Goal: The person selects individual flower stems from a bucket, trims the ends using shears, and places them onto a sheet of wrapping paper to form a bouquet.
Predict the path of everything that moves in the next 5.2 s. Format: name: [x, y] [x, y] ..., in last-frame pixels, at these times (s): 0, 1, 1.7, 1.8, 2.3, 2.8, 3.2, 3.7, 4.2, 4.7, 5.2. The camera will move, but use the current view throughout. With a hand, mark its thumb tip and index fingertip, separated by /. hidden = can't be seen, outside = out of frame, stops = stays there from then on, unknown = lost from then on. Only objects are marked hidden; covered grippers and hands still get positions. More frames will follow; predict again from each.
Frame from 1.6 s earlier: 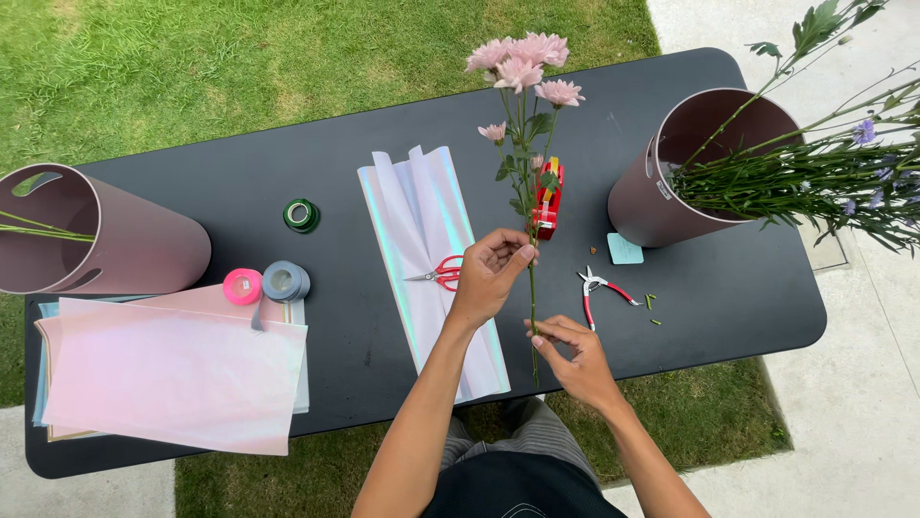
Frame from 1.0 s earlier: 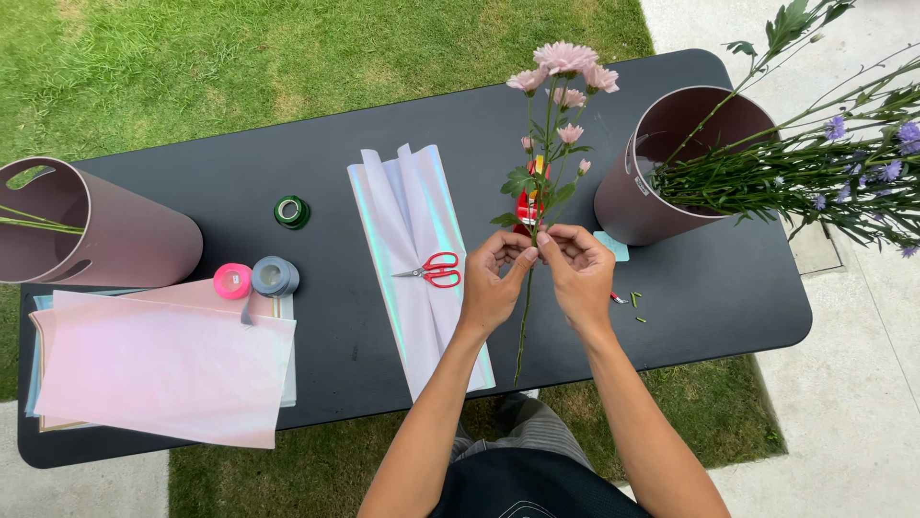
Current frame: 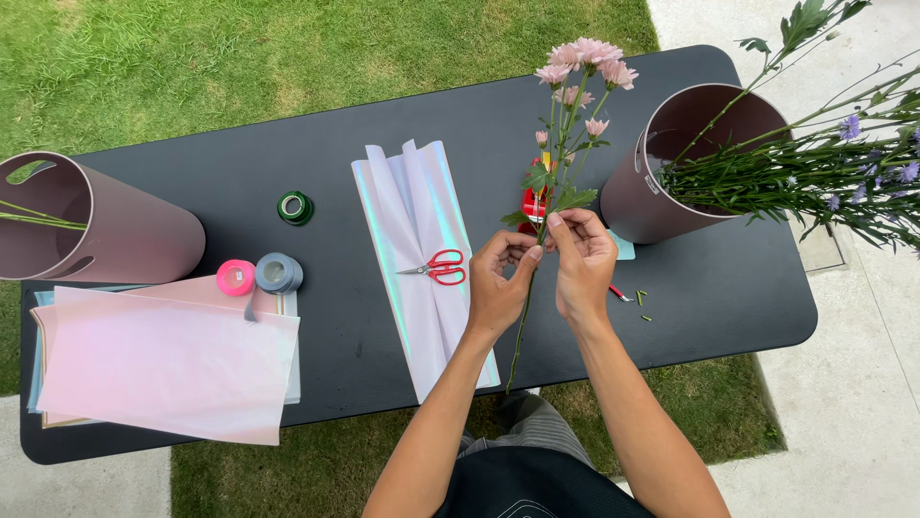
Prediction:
pink chrysanthemum stem: [545, 223] [477, 245] [400, 239] [401, 237] [408, 252] [416, 250] [418, 250] [420, 252] stops
left hand: [540, 245]/[539, 241] [482, 262]/[485, 260] [405, 245]/[406, 241] [413, 249]/[413, 241] [386, 371]/[391, 367] [375, 427]/[382, 427] [373, 427]/[379, 429] [378, 427]/[384, 428] [381, 427]/[387, 428] [383, 429]/[388, 432] [401, 438]/[403, 435]
right hand: [550, 215]/[554, 216] [503, 317]/[501, 307] [451, 333]/[447, 319] [450, 327]/[446, 314] [436, 320]/[433, 312] [441, 310]/[436, 305] [444, 312]/[439, 308] [449, 316]/[442, 312] [444, 321]/[446, 316] [448, 327]/[447, 305] [462, 324]/[468, 307]

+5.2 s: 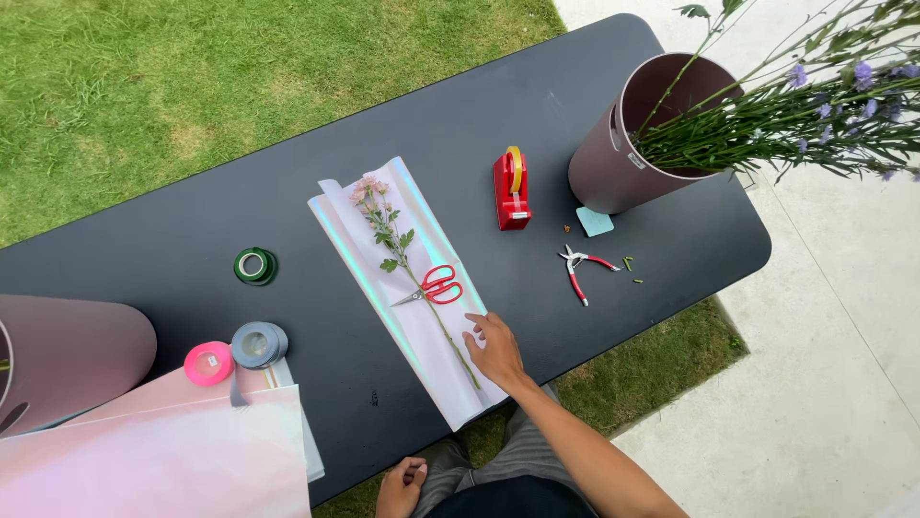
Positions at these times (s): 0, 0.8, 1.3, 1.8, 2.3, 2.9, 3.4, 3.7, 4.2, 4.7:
pink chrysanthemum stem: [690, 62] [687, 54] [742, 41] [753, 49] [728, 35] [724, 11] outside outside outside [743, 8]
left hand: [430, 465]/[430, 461] [654, 268]/[654, 270] [700, 99]/[689, 83] [721, 64]/[722, 59] [693, 50]/[702, 37] [662, 88]/[669, 74] [664, 92]/[667, 76] [670, 88]/[671, 74] [673, 86]/[673, 72] [662, 82]/[670, 79]
right hand: [466, 334]/[466, 316] [654, 81]/[660, 94] [710, 70]/[698, 78] [712, 82]/[702, 77] [697, 85]/[687, 80] [698, 50]/[688, 48] [712, 8]/[699, 4] outside outside [727, 70]/[708, 66]

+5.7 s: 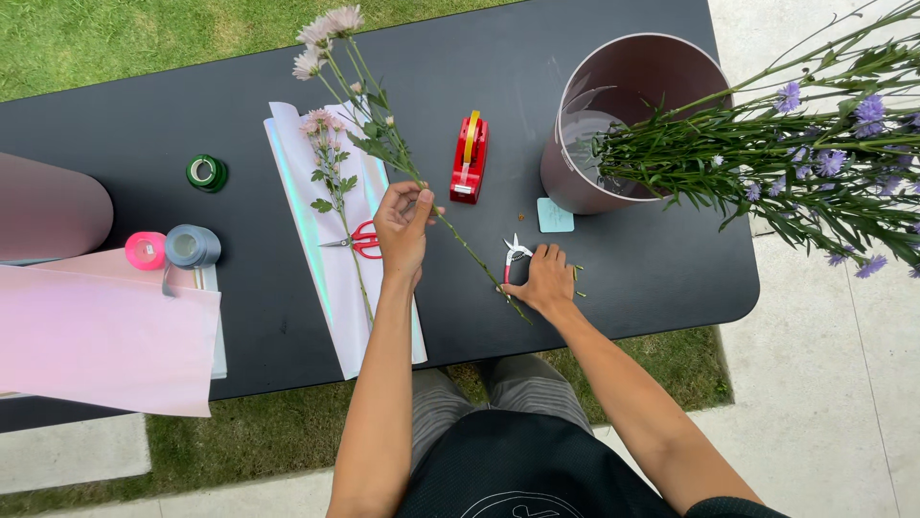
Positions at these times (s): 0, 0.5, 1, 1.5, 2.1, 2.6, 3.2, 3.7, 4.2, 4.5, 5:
pink chrysanthemum stem: [420, 184] [385, 190] [424, 195] [448, 205] [447, 203] [433, 209] [397, 226] [344, 239] [355, 220] [399, 216] [428, 214]
red-handled pruning shears: [516, 262] [576, 300] [576, 324] [585, 320] [585, 322] [571, 320] [564, 320] [513, 325] [505, 354] [521, 346] [541, 331]
left hand: [427, 189]/[424, 188] [386, 185]/[378, 189] [421, 189]/[415, 191] [457, 209]/[435, 192] [453, 206]/[427, 186] [448, 217]/[421, 198] [405, 245]/[402, 229] [348, 263]/[346, 249] [367, 233]/[360, 219] [411, 228]/[400, 213] [441, 227]/[431, 212]
right hand: [504, 290]/[540, 258] [566, 310]/[567, 303] [573, 346]/[560, 319] [581, 342]/[567, 321] [580, 341]/[568, 328] [569, 340]/[559, 330] [564, 347]/[552, 330] [519, 350]/[504, 334] [503, 382]/[491, 360] [516, 373]/[504, 347] [535, 351]/[526, 335]

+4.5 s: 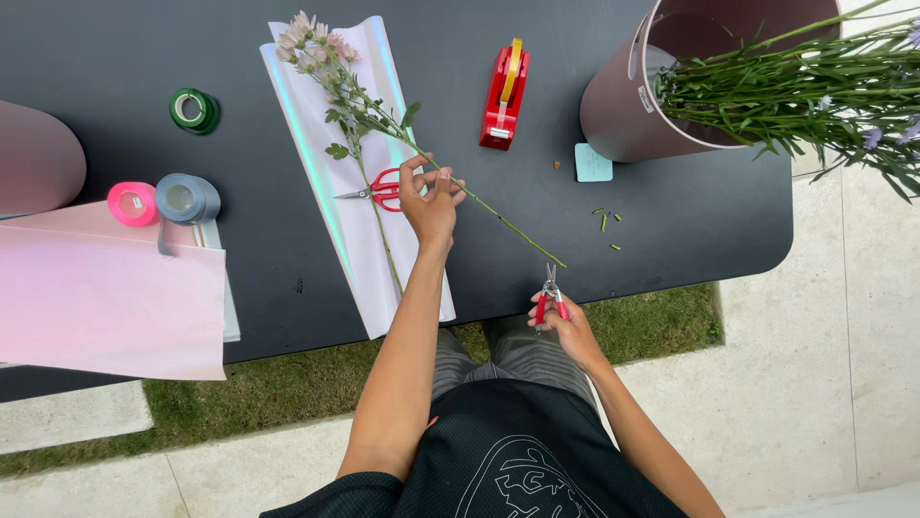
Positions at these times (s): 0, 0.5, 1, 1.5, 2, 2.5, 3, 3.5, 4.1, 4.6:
pink chrysanthemum stem: [428, 160] [462, 158] [473, 148] [442, 147] [397, 166] [396, 177] [369, 181] [358, 174] stops
red-handled pruning shears: [551, 298] [571, 282] [589, 269] [576, 233] [573, 221] [536, 214] stops
left hand: [442, 174]/[429, 156] [474, 173]/[463, 155] [485, 171]/[478, 152] [454, 182]/[448, 161] [415, 207]/[404, 188] [411, 215]/[403, 198] [389, 214]/[379, 196] [372, 204]/[365, 188] [373, 206]/[367, 199] [365, 204]/[354, 199]
right hand: [546, 325]/[532, 299] [564, 302]/[554, 286] [576, 283]/[577, 272] [566, 250]/[599, 226] [559, 237]/[593, 212] [519, 230]/[555, 205] [415, 267]/[417, 250] [388, 251]/[390, 242] [388, 248]/[390, 240] [380, 247]/[388, 241]

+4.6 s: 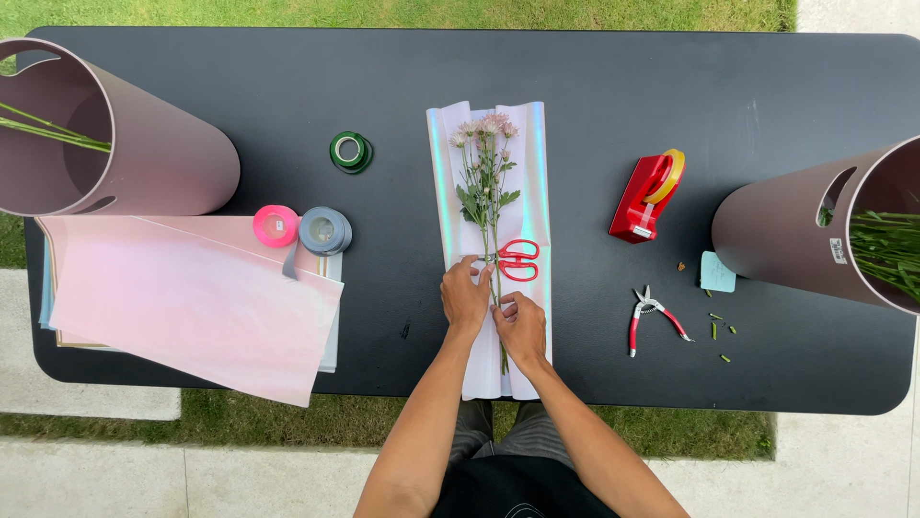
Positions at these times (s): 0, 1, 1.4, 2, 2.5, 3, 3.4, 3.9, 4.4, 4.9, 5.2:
left hand: [490, 266]/[477, 258] [582, 429]/[566, 433] [686, 351]/[679, 364] [805, 378]/[822, 412] [811, 378]/[820, 396] outside outside outside outside outside outside
right hand: [494, 310]/[501, 305] [630, 435]/[627, 440] [729, 360]/[746, 392] [821, 389]/[762, 449] [773, 361]/[753, 423] outside outside outside outside outside outside

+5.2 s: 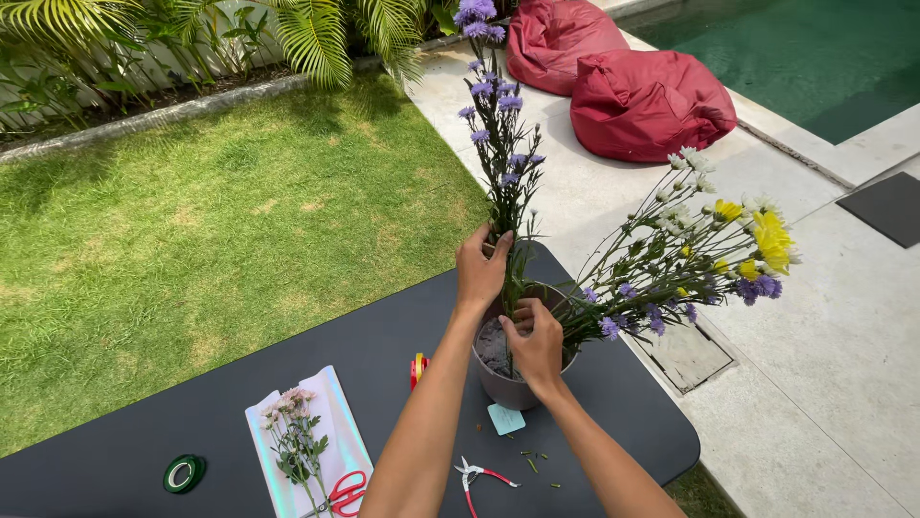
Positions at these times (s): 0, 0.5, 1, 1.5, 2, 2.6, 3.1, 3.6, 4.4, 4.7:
purple aster stem: [506, 209] [539, 218] [551, 235] [529, 223] [488, 229] [493, 251] [465, 242] [440, 315] [417, 394] [392, 410]
left hand: [504, 231]/[499, 225] [542, 292]/[539, 289] [540, 301]/[539, 299] [525, 292]/[529, 288] [511, 278]/[512, 276] [519, 300]/[507, 294] [489, 280]/[484, 263] [450, 341]/[448, 332] [443, 426]/[415, 404] [415, 439]/[389, 419]
right hand: [505, 317]/[519, 304] [529, 310]/[528, 298] [587, 284]/[581, 280] [544, 257]/[545, 248] [512, 310]/[516, 276] [521, 331]/[518, 320] [516, 320]/[512, 305] [492, 401]/[485, 388] [521, 477]/[515, 468] [486, 502]/[502, 471]

